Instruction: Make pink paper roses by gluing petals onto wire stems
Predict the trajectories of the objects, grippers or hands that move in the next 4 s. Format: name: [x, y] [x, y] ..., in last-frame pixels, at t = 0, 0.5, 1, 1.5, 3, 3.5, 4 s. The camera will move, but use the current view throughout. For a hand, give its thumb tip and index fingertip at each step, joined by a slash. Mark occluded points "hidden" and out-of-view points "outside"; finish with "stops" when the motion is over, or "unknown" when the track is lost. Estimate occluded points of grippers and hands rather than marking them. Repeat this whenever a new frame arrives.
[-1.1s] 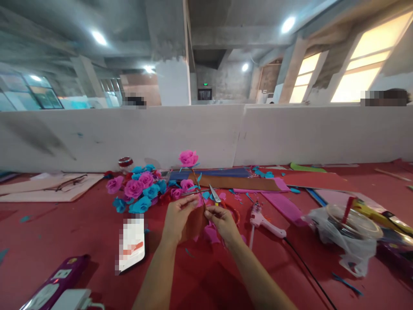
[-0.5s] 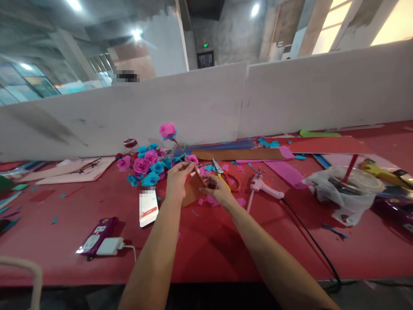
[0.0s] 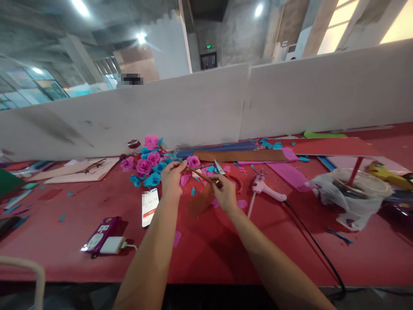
large pink paper rose on a stem: [152, 142] [149, 137] [125, 136] [113, 144] [140, 154] [174, 190] [85, 170]
brown crepe paper strip: [203, 195] [203, 181] [194, 183] [187, 176] [224, 155] [217, 154] [217, 154]
left hand: [189, 160]/[183, 165] [179, 157]/[174, 161] [169, 161]/[165, 162] [159, 162]/[156, 166] [173, 177]/[174, 176] [184, 192]/[185, 187] [111, 175]/[116, 175]
right hand: [210, 181]/[208, 180] [200, 197]/[193, 196] [197, 190]/[193, 179] [200, 181]/[190, 178] [209, 164]/[211, 167] unknown

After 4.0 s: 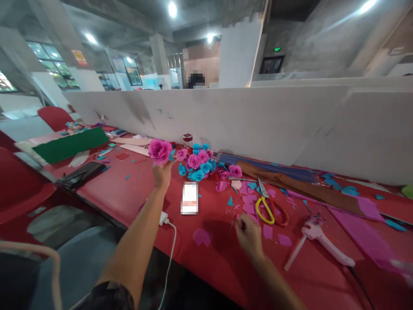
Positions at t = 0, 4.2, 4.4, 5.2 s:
large pink paper rose on a stem: [159, 152] hidden [188, 154] [188, 154]
right hand: [240, 222]/[243, 231] [230, 223]/[231, 233] [230, 222]/[231, 232] [246, 255]/[243, 254]

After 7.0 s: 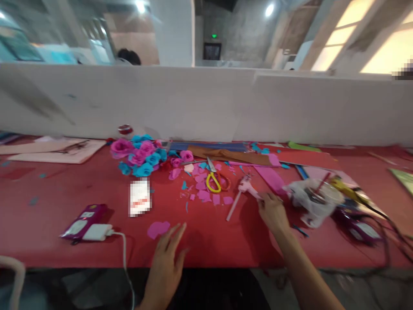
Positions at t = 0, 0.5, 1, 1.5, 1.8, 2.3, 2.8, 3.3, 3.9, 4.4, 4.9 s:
brown crepe paper strip: [219, 154] [219, 154] [219, 154] [219, 152] [214, 146] [225, 132] [212, 143] stops
scissors with yellow and red handles: [214, 178] [214, 178] [214, 178] [214, 178] [214, 178] [214, 178] [214, 178] [212, 174] [211, 166] [199, 156] [199, 156]
left hand: [182, 245]/[185, 225] [183, 225]/[180, 211] [201, 181]/[203, 176] [192, 171]/[192, 169] [195, 175]/[197, 171] [183, 170]/[182, 164] [198, 180]/[199, 177] [196, 180]/[198, 179] stops
right hand: [262, 200]/[260, 195] [261, 197]/[260, 195] [269, 198]/[266, 193] [229, 153]/[227, 150] [225, 145]/[223, 144] [222, 135]/[222, 131] [212, 170]/[215, 170] [215, 181]/[217, 174] [217, 169]/[216, 170] [194, 161]/[191, 159] [199, 159]/[197, 161]

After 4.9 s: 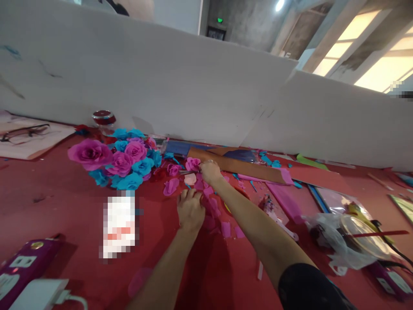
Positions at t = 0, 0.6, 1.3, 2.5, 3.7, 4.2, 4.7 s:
small pink paper flower: hidden [187, 99] [220, 148] stops
thin wire stem: [192, 172] [205, 134] [205, 177] [198, 180] [214, 232] [186, 215] [191, 208]
left hand: [200, 198]/[202, 196] [200, 198]/[203, 193] [207, 192]/[205, 186] [197, 186]/[199, 184] [235, 229]/[233, 218] [201, 203]/[207, 203] [207, 208]/[212, 204]
right hand: [203, 169]/[200, 171] [203, 134]/[201, 133] [206, 170]/[209, 170] [322, 200]/[312, 204] [237, 214]/[231, 219] [283, 245]/[273, 235] [296, 235]/[285, 230]

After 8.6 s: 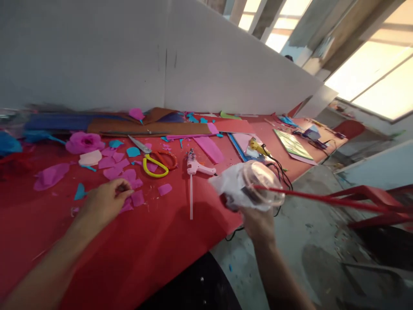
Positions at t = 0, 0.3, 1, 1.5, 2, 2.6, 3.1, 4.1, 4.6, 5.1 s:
drink cup with red straw in a plastic bag: [253, 188] [256, 167] stops
thin wire stem: hidden hidden [88, 206] [76, 212] [90, 220] [98, 219] [115, 208] [94, 212] [62, 204] [46, 226]
pink paper petal: hidden hidden [121, 181] [119, 185] [95, 175] [110, 175] [142, 161] [121, 174] hidden hidden
left hand: [131, 189]/[131, 192] [137, 191]/[137, 189] [122, 183]/[124, 173] [117, 182]/[110, 183] [95, 174]/[83, 176] [112, 178]/[101, 179] [129, 187]/[128, 188] [120, 180]/[112, 186] [80, 176]/[67, 179] [87, 180]/[76, 183]
right hand: [235, 200]/[237, 182] [246, 173]/[253, 163] [126, 187]/[132, 175] [126, 182]/[130, 183] [125, 190]/[131, 192] [106, 180]/[117, 178] [138, 162]/[142, 163] [132, 173]/[130, 166] [119, 117]/[116, 110] unknown

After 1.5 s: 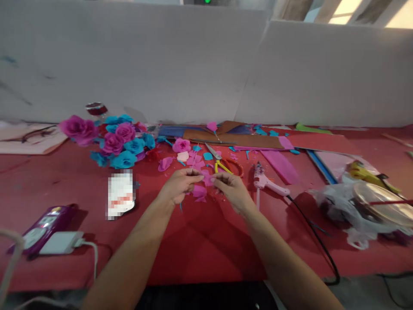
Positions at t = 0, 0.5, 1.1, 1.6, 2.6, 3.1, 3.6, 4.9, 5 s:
pink hot glue gun: [267, 183] [267, 183] [267, 183] [267, 183] [267, 183] [267, 183] [267, 183] [256, 225] [256, 224]
thin wire stem: [184, 189] [186, 198] [191, 199] [204, 196] [192, 194] [176, 182] [171, 192] hidden hidden
pink paper petal: [208, 179] [193, 168] [202, 170] [224, 165] [209, 171] hidden hidden [225, 209] [225, 210]
left hand: [207, 177]/[202, 176] [193, 167]/[188, 167] [202, 173]/[196, 172] [213, 183]/[213, 184] [208, 176]/[203, 179] [186, 167]/[181, 167] [191, 170]/[186, 171] [219, 208]/[219, 210] [220, 209]/[219, 211]
right hand: [214, 179]/[214, 180] [211, 184]/[212, 188] [202, 173]/[205, 174] [223, 165]/[223, 167] [219, 173]/[217, 167] [218, 130]/[216, 125] unknown

